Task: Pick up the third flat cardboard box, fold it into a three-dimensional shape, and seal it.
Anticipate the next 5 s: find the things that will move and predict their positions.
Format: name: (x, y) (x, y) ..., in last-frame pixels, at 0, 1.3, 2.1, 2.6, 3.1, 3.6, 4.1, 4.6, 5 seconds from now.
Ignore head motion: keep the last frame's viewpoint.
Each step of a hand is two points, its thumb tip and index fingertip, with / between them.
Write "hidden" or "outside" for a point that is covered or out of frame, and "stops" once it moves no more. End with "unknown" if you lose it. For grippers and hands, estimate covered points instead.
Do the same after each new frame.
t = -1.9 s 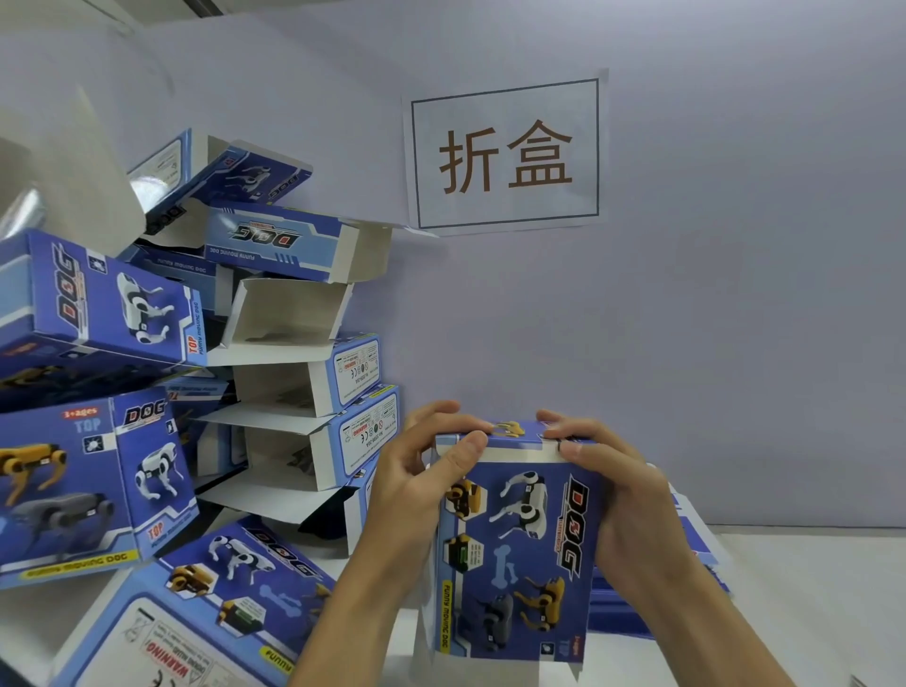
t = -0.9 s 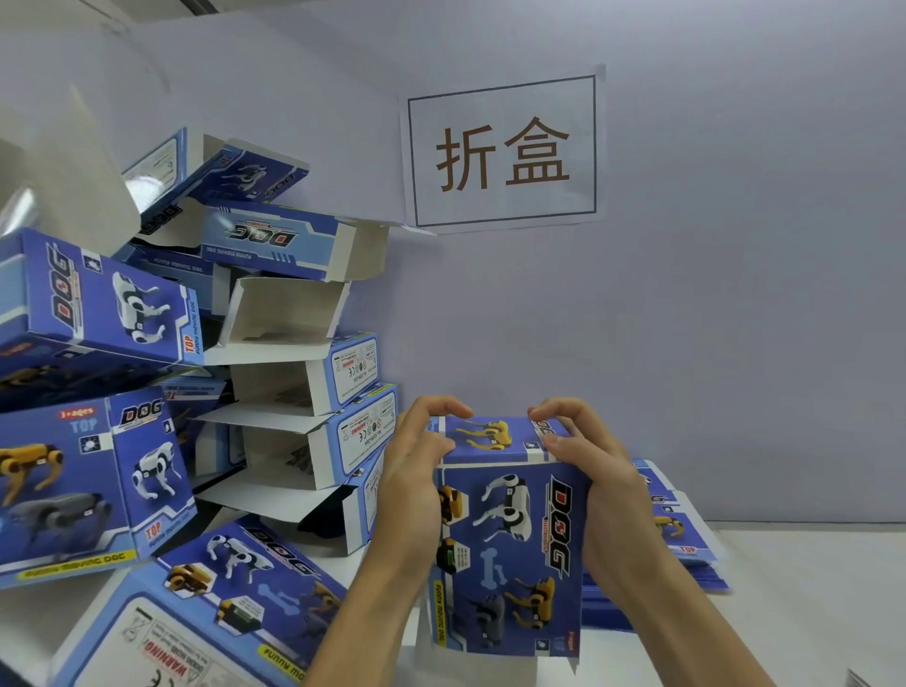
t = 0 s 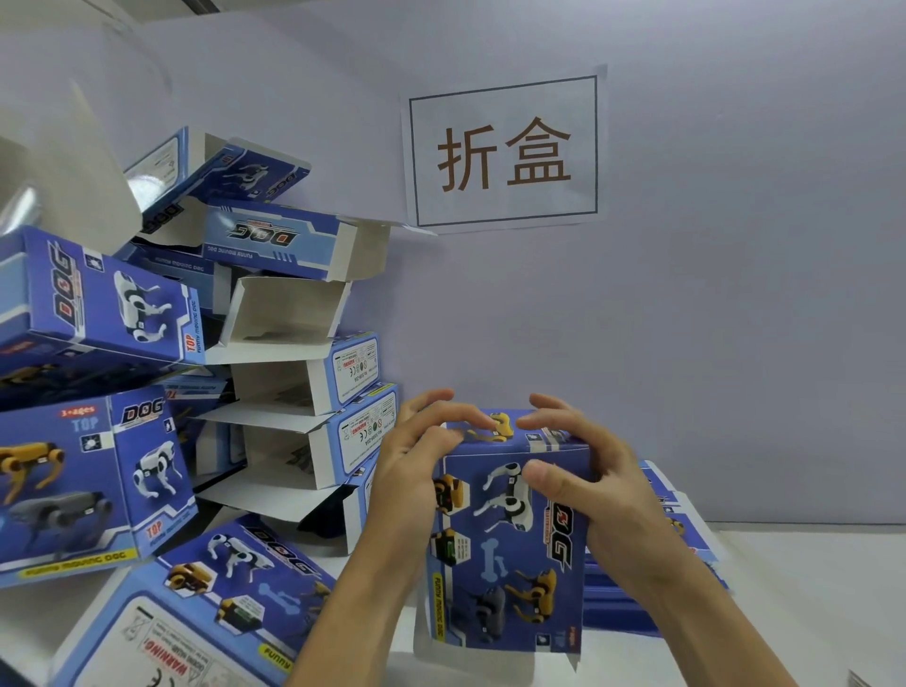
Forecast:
blue robot dog cardboard box: (510, 535) (463, 459) (537, 393) (498, 570) (508, 597) stops
left hand: (462, 427)/(495, 435) (369, 381)/(378, 371) (433, 423)/(443, 428) (428, 417)/(430, 406) (425, 463)/(437, 462) (449, 504)/(439, 465) (455, 487)/(444, 449) (443, 487)/(463, 491) (424, 476)/(457, 469)
right hand: (525, 468)/(516, 429) (534, 399)/(519, 411) (578, 411)/(583, 427) (519, 526)/(527, 434) (567, 462)/(530, 445) (555, 462)/(531, 460) (536, 506)/(531, 447) (545, 490)/(532, 488) (545, 480)/(534, 461)

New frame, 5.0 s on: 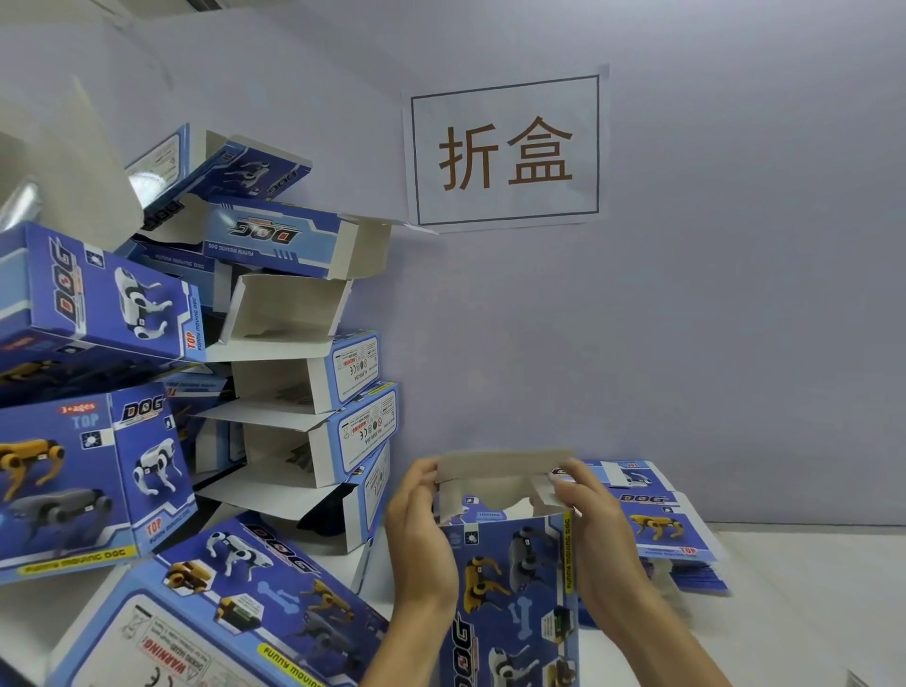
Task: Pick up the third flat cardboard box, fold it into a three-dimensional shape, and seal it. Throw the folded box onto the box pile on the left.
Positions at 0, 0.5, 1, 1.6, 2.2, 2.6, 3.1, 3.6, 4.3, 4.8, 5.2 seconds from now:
blue robot dog cardboard box: (511, 602) (510, 598) (514, 599) (507, 605) (507, 631) (505, 638) (505, 637) (501, 638) (543, 553) (562, 507) outside
left hand: (425, 475)/(458, 468) (453, 462)/(436, 465) (418, 509)/(431, 497) (432, 484)/(446, 453) (468, 433)/(481, 447) (490, 434)/(496, 406) (476, 436)/(503, 431) (480, 414)/(492, 425) (504, 567)/(496, 436) (497, 496)/(506, 471) (470, 177)/(404, 195)
right hand: (545, 479)/(534, 461) (549, 458)/(565, 439) (591, 500)/(583, 478) (580, 485)/(556, 448) (577, 420)/(552, 415) (562, 432)/(553, 396) (555, 430)/(555, 423) (575, 424)/(552, 417) (686, 396)/(682, 396) (710, 504)/(691, 494) (670, 504)/(630, 491)

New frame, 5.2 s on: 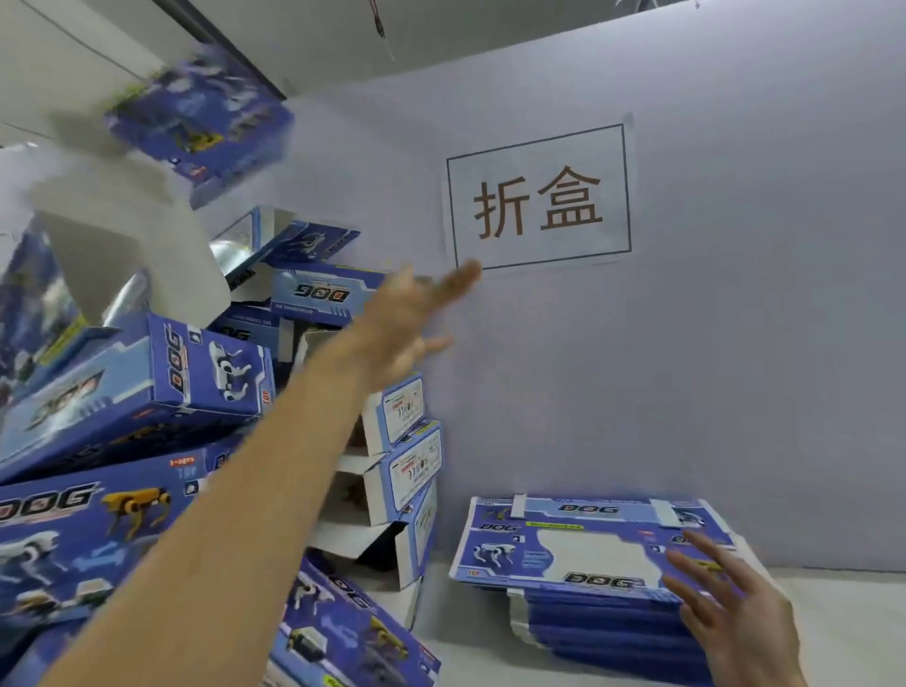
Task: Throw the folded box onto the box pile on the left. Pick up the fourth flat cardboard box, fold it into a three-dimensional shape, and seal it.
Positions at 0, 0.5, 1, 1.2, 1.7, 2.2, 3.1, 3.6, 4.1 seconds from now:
blue robot dog cardboard box: (595, 545) (600, 546) (594, 550) (572, 518) (540, 472) (547, 499) (556, 536) (541, 553) (560, 559)
left hand: (500, 263)/(443, 260) (541, 581)/(526, 526) (535, 574)/(544, 551) (538, 517)/(532, 476) (478, 456)/(460, 431) (507, 492)/(490, 461) (546, 501)/(511, 443) (506, 483)/(496, 451) (505, 469)/(525, 450)
right hand: (721, 549)/(678, 534) (629, 597)/(605, 550) (614, 575)/(601, 554) (644, 556)/(626, 532) (633, 477)/(620, 477) (612, 493)/(611, 453) (559, 498)/(569, 462) (551, 505)/(563, 470) (596, 477)/(590, 457)

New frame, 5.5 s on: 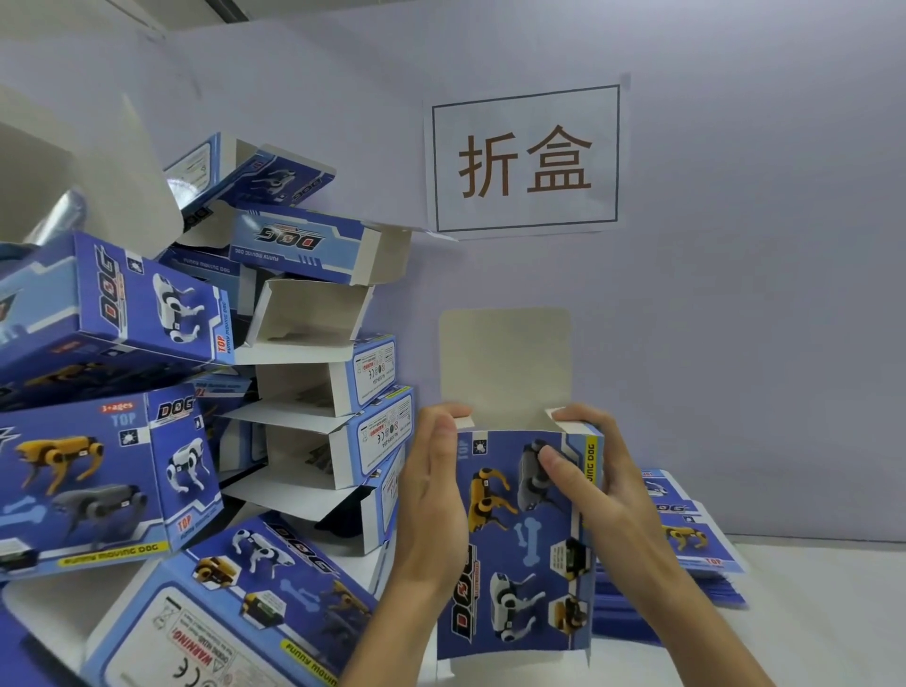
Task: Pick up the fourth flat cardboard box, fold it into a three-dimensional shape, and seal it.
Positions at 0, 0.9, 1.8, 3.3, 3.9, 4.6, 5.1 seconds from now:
blue robot dog cardboard box: (521, 541) (517, 550) (506, 547) (506, 562) (510, 568) (502, 590) (504, 594)
left hand: (447, 408)/(484, 414) (456, 424)/(463, 399) (443, 408)/(469, 391) (447, 425)/(461, 400) (461, 404)/(484, 401) (457, 408)/(470, 376) (446, 408)/(464, 393)
right hand: (548, 453)/(555, 407) (567, 429)/(565, 409) (553, 432)/(556, 395) (576, 443)/(552, 421) (595, 412)/(576, 410) (580, 413)/(561, 385) (574, 416)/(555, 399)

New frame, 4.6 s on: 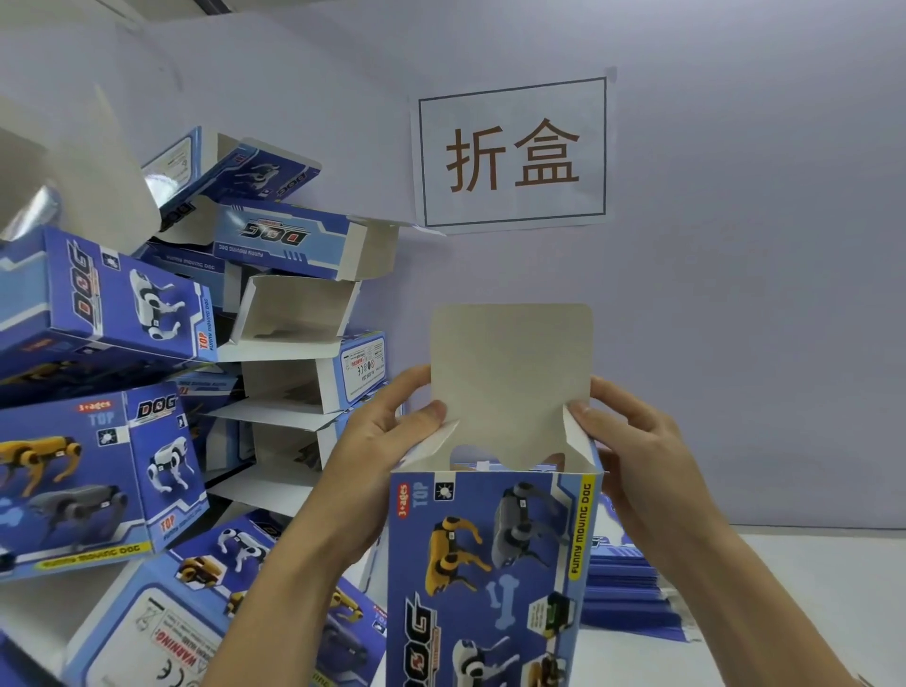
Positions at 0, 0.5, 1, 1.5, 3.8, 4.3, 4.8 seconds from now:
blue robot dog cardboard box: (490, 584) (492, 588) (500, 564) (521, 555) (589, 473) (559, 544) (528, 618)
left hand: (443, 402)/(456, 370) (433, 403)/(451, 387) (430, 389)/(436, 371) (442, 378)/(462, 393) (418, 385)/(441, 374) unknown
right hand: (567, 405)/(548, 378) (562, 408)/(542, 392) (528, 475)/(560, 356) (572, 385)/(535, 424) (657, 369)/(606, 369) unknown

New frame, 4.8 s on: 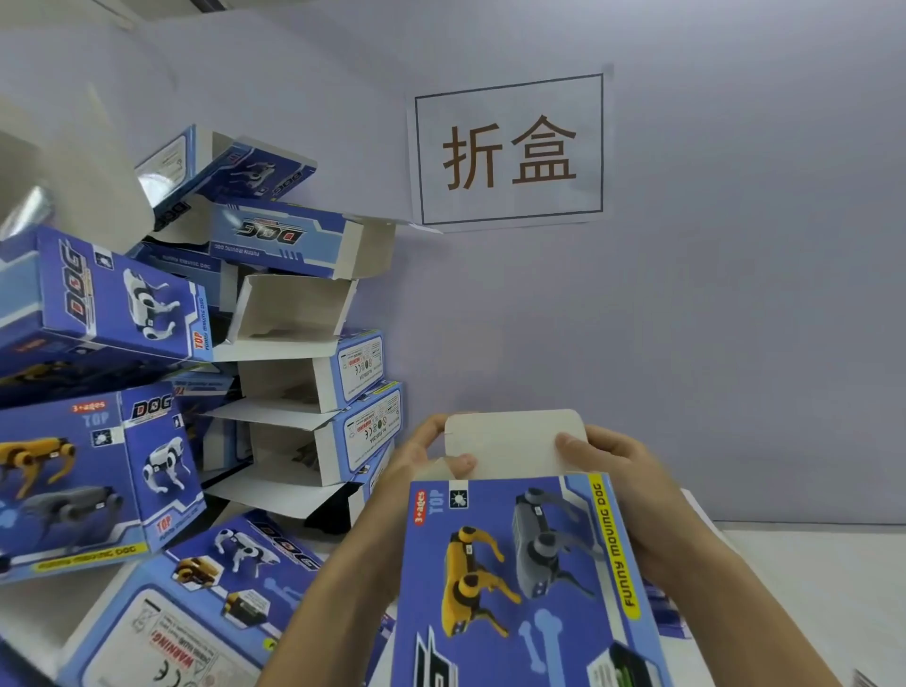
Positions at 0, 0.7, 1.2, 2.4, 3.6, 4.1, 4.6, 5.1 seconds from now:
blue robot dog cardboard box: (527, 616) (516, 629) (527, 558) (508, 535) (502, 531) stops
left hand: (466, 454)/(470, 433) (466, 464)/(475, 457) (462, 417)/(505, 423) (457, 408)/(470, 430) (456, 403)/(463, 400) (457, 408)/(468, 406) (455, 405)/(467, 404) (454, 413)/(461, 409)
right hand: (556, 437)/(535, 438) (535, 457)/(526, 455) (640, 404)/(649, 387) (582, 395)/(536, 405) (546, 402)/(536, 388) (555, 405)/(539, 401) (546, 402)/(542, 407) (554, 409)/(540, 410)

